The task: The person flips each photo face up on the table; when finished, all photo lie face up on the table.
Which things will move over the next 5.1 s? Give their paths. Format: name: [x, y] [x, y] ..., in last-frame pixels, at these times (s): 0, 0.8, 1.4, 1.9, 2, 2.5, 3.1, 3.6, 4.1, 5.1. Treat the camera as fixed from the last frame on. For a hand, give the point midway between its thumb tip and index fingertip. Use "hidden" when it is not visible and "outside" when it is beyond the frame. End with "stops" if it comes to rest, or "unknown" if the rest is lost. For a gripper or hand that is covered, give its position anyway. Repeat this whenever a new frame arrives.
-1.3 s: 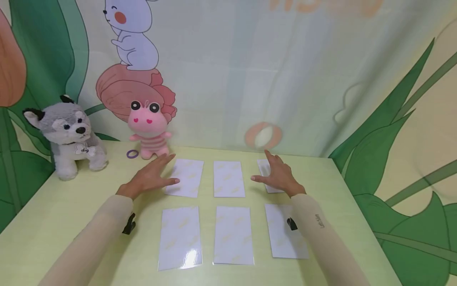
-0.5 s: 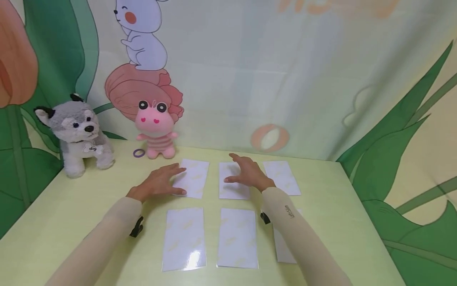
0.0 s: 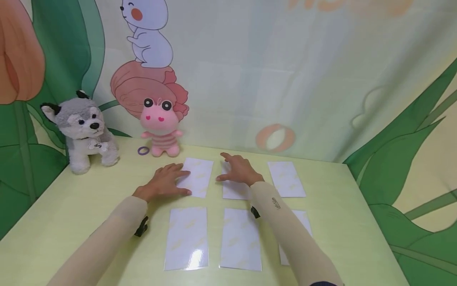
photo of a woman with pink blossoms: [196, 178] [196, 178] [196, 177] [197, 178] [198, 177] [200, 167] [209, 157] [207, 153] [203, 154] [199, 152]
left hand: [193, 179] [194, 179] [194, 179] [194, 180] [194, 179] [202, 175] [205, 168] [205, 159] [202, 156] [195, 149]
right hand: [219, 164] [211, 161] [208, 156] [209, 159] [209, 157] [212, 149] [220, 145] [216, 142] [213, 140] [211, 145]

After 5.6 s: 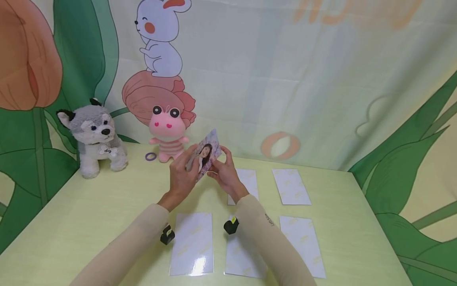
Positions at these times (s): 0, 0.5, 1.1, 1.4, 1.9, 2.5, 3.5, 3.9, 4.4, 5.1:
photo of a woman with pink blossoms: [205, 156] [203, 159] [206, 161] [206, 167] [202, 176] [199, 182] stops
left hand: [201, 151] [196, 152] [197, 162] [198, 171] [194, 180] [191, 185] [191, 186] [190, 186] [196, 177] [232, 190]
right hand: [217, 152] [219, 152] [223, 150] [223, 154] [215, 162] [212, 167] [212, 168] [221, 162] [245, 163] [251, 172]

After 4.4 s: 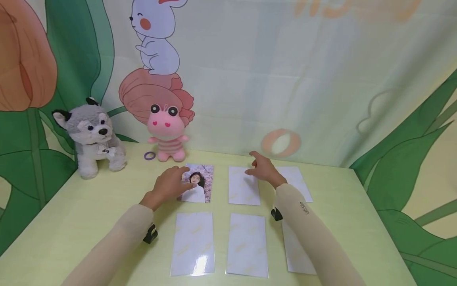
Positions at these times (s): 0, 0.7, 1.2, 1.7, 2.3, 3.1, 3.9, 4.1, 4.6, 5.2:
dark waterfall photo: [243, 186] [243, 186] [243, 186] [243, 186] [246, 183] [245, 182] [241, 170] [240, 167] [244, 160] [240, 160]
left hand: [195, 176] [233, 189] [237, 190] [236, 191] unknown
right hand: [245, 161] [251, 170] [249, 170] [249, 166] [252, 163] [250, 165] [254, 156] [255, 154] [252, 152] [250, 152]

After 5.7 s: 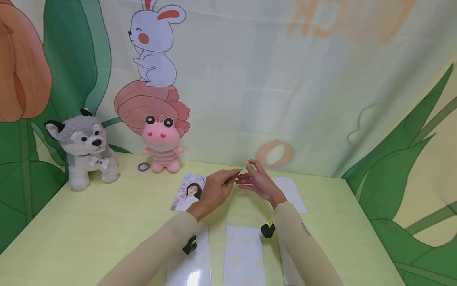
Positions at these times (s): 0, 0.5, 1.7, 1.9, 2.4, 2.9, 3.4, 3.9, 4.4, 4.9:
dark waterfall photo: [233, 176] [233, 174] [228, 170] [228, 171] [228, 175] [231, 178] [235, 185] [236, 186] [236, 191] [236, 197]
left hand: [237, 172] [231, 167] [224, 158] [222, 158] [221, 163] [222, 168] [227, 177] [228, 181] [229, 187] [228, 193]
right hand: [245, 162] [242, 165] [240, 166] [240, 167] [241, 168] [245, 169] [249, 169] [250, 168] [246, 172] [243, 178]

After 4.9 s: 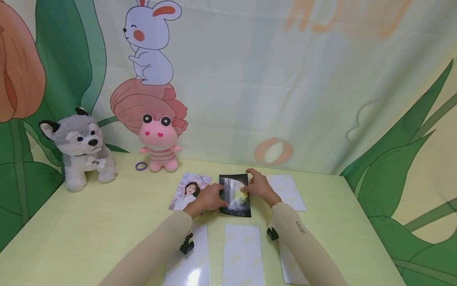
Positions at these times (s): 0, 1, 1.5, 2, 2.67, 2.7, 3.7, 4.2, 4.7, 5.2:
left hand: [227, 192] [228, 195] [229, 195] [235, 190] [258, 190] [259, 189] [279, 198] stops
right hand: [242, 177] [244, 179] [246, 174] [272, 171] [285, 174] [285, 174] [283, 173] [284, 172] [288, 174] [288, 173]

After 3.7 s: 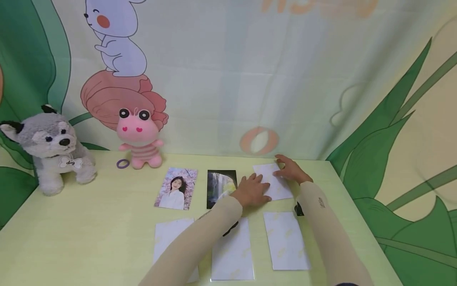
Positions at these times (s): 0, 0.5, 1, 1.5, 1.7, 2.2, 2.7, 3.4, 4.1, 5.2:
green palm plant photo: [273, 182] [274, 184] [275, 183] [275, 181] [275, 178] [274, 172] [274, 170] [276, 167] [266, 162] [267, 171]
left hand: [267, 188] [267, 190] [267, 190] [266, 190] [267, 188] [271, 183] [273, 178] [267, 172] [261, 160] [255, 170]
right hand: [271, 162] [272, 162] [276, 164] [276, 163] [277, 159] [281, 153] [280, 153] [277, 153] [270, 159] [278, 158]

